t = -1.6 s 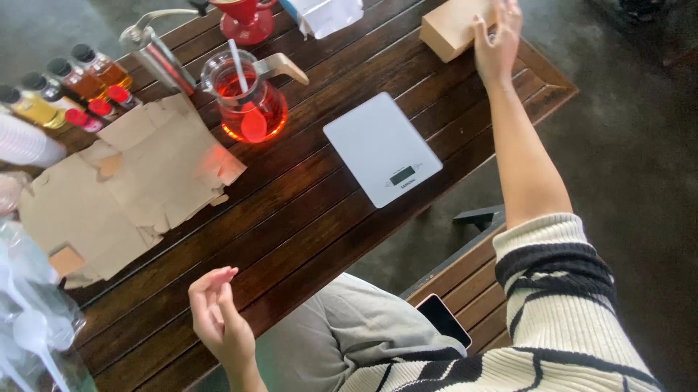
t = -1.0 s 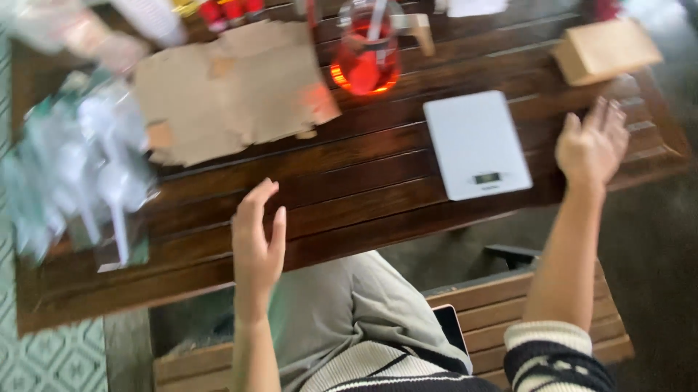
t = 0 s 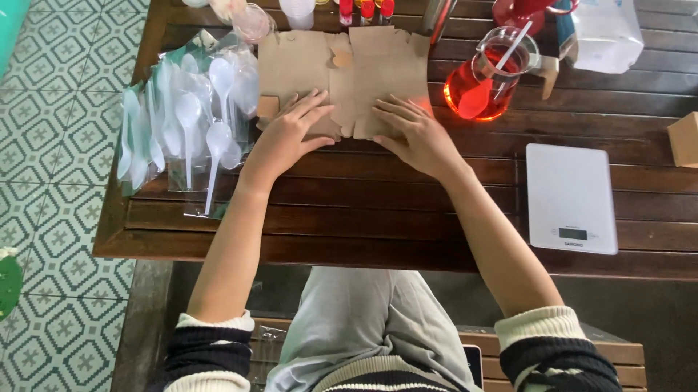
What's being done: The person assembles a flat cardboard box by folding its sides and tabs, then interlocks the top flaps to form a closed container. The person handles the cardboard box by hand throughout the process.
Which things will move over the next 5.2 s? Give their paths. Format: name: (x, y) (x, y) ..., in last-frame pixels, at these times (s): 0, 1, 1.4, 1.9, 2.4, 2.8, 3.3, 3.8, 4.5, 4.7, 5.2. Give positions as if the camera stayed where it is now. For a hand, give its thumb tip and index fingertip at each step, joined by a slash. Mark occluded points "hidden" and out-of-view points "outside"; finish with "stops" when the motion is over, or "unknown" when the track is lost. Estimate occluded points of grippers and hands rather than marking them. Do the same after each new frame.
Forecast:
flat brown cardboard box blank: (342, 85) (343, 85) (344, 86) (346, 115) (383, 214) (386, 214) (382, 217) (379, 213) (378, 215) (382, 214) (388, 214)
left hand: (332, 142)/(333, 107) (330, 129)/(333, 111) (317, 117)/(324, 113) (297, 139)/(310, 137) (337, 271)/(358, 259) (351, 272)/(364, 254) (349, 206)/(358, 183) (335, 176)/(333, 142) (314, 176)/(316, 150) (316, 171)/(320, 166) (333, 197)/(332, 170)
right hand: (374, 142)/(371, 110) (387, 122)/(380, 118) (389, 119)/(384, 112) (421, 145)/(400, 139) (446, 270)/(426, 266) (436, 288)/(419, 268) (399, 221)/(391, 217) (359, 178)/(350, 150) (364, 169)/(355, 151) (370, 167)/(361, 148) (378, 165)/(370, 148)

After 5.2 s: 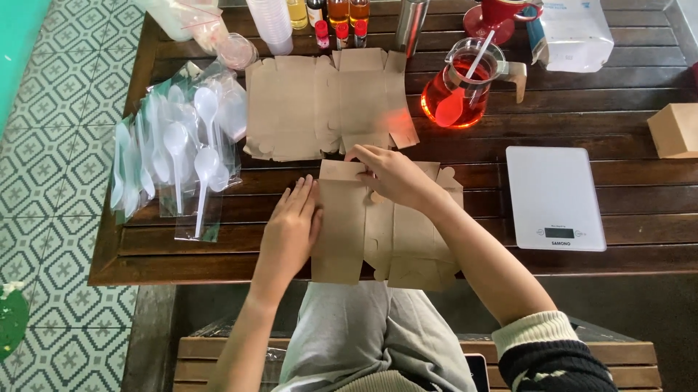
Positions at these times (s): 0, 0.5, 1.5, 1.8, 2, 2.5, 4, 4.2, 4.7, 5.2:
flat brown cardboard box blank: (373, 224) (374, 224) (374, 224) (372, 226) (371, 227) (372, 228) (361, 231) stops
left hand: (319, 211)/(317, 185) (329, 208)/(316, 179) (342, 209)/(321, 178) (329, 212)/(302, 182) (326, 211)/(298, 181) (339, 212)/(341, 177) (353, 213)/(329, 182) (349, 214)/(319, 184) (352, 213)/(344, 184) (349, 213)/(327, 185)
right hand: (362, 177)/(353, 161) (362, 177)/(354, 162) (361, 178)/(355, 162) (360, 183)/(338, 177) (356, 210)/(330, 199) (357, 228)/(335, 209) (369, 210)/(371, 184) stops

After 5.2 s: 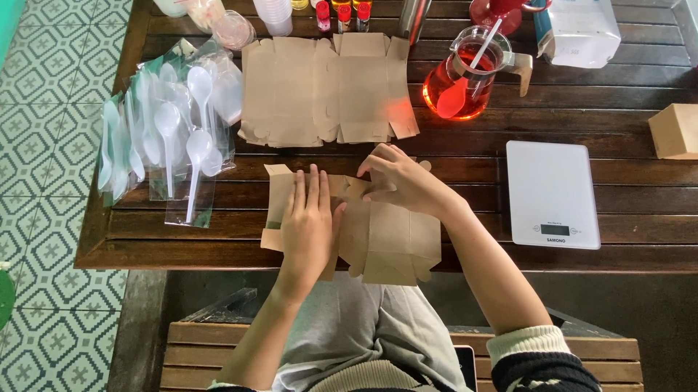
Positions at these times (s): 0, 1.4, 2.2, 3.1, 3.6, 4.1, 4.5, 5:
flat brown cardboard box blank: (353, 223) (352, 224) (346, 225) (330, 224) stops
left hand: (345, 203)/(324, 174) (385, 218)/(358, 179) (378, 221)/(367, 187) (359, 216)/(341, 179) (379, 212)/(370, 183) (413, 214)/(393, 181) (392, 221)/(366, 181) (376, 215)/(378, 183)
right hand: (362, 201)/(366, 174) (393, 184)/(386, 156) (390, 185)/(384, 155) (369, 213)/(363, 199) (377, 215)/(382, 203) (390, 219)/(398, 200) (384, 220)/(392, 192) (410, 190)/(409, 152)

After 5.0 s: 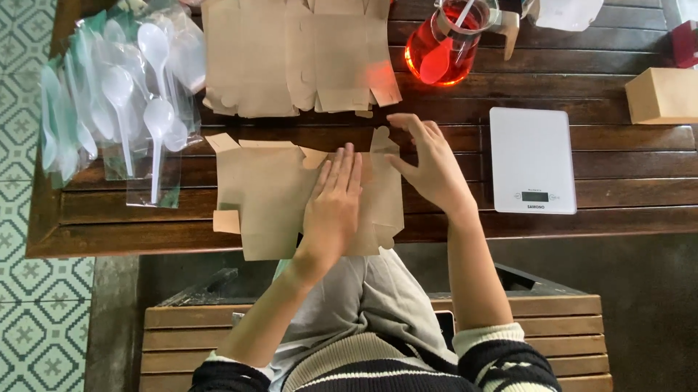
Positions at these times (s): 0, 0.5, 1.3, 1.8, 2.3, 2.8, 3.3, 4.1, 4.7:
flat brown cardboard box blank: (309, 199) (307, 199) (308, 200) (310, 200) (312, 199) (336, 174) (276, 139) (332, 188) (330, 188)
left hand: (357, 188)/(359, 155) (374, 193)/(365, 155) (367, 191)/(359, 153) (371, 189)/(360, 152) (344, 179)/(354, 153) (345, 119)/(341, 116) (223, 190)/(191, 183) (223, 203)/(218, 185) (272, 166)/(262, 123)
right hand: (392, 161)/(390, 121) (378, 178)/(368, 161) (372, 184)/(364, 153) (396, 179)/(389, 155) (420, 169)/(417, 151) (463, 164)/(456, 155) (438, 169)/(441, 154) (407, 173)/(404, 152) (404, 173)/(401, 152)

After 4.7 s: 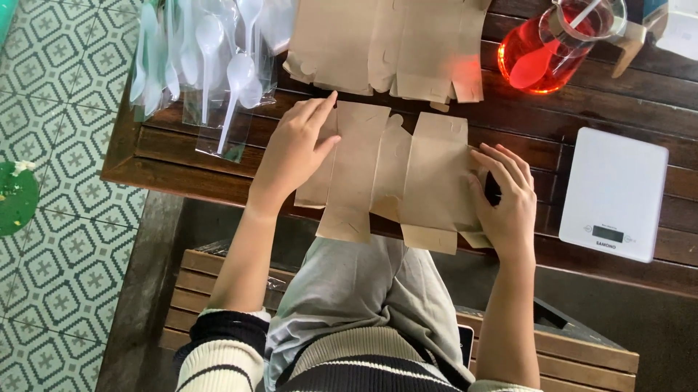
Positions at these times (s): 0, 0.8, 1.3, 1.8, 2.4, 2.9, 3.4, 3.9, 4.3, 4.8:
flat brown cardboard box blank: (388, 174) (389, 176) (390, 177) (399, 176) (395, 177) (392, 179) (392, 178) (374, 179) stops
left hand: (336, 140)/(337, 95) (357, 175)/(344, 139) (329, 157)/(318, 127) (356, 167)/(349, 130) (352, 168)/(319, 126) (381, 169)/(367, 105) (411, 168)/(406, 119) (383, 172)/(372, 111) (371, 176)/(366, 111) (377, 180)/(367, 105)

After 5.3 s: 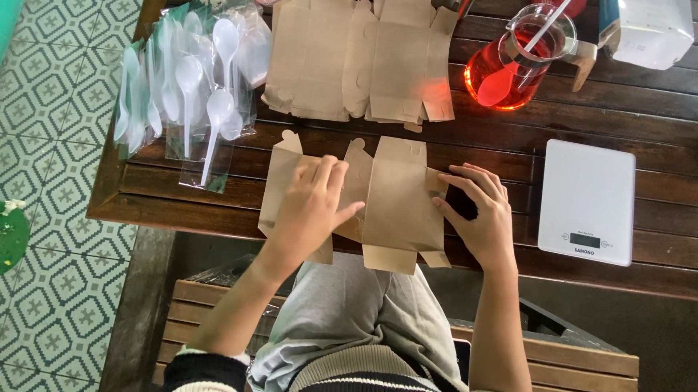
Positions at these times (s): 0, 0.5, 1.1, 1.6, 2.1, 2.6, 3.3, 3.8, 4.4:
left hand: (359, 209)/(343, 173) (351, 207)/(318, 161) (366, 204)/(350, 163) (363, 208)/(339, 164) (353, 200)/(352, 164) (345, 199)/(317, 160) (367, 169)/(352, 126) (372, 185)/(369, 147) (369, 185)/(363, 156)

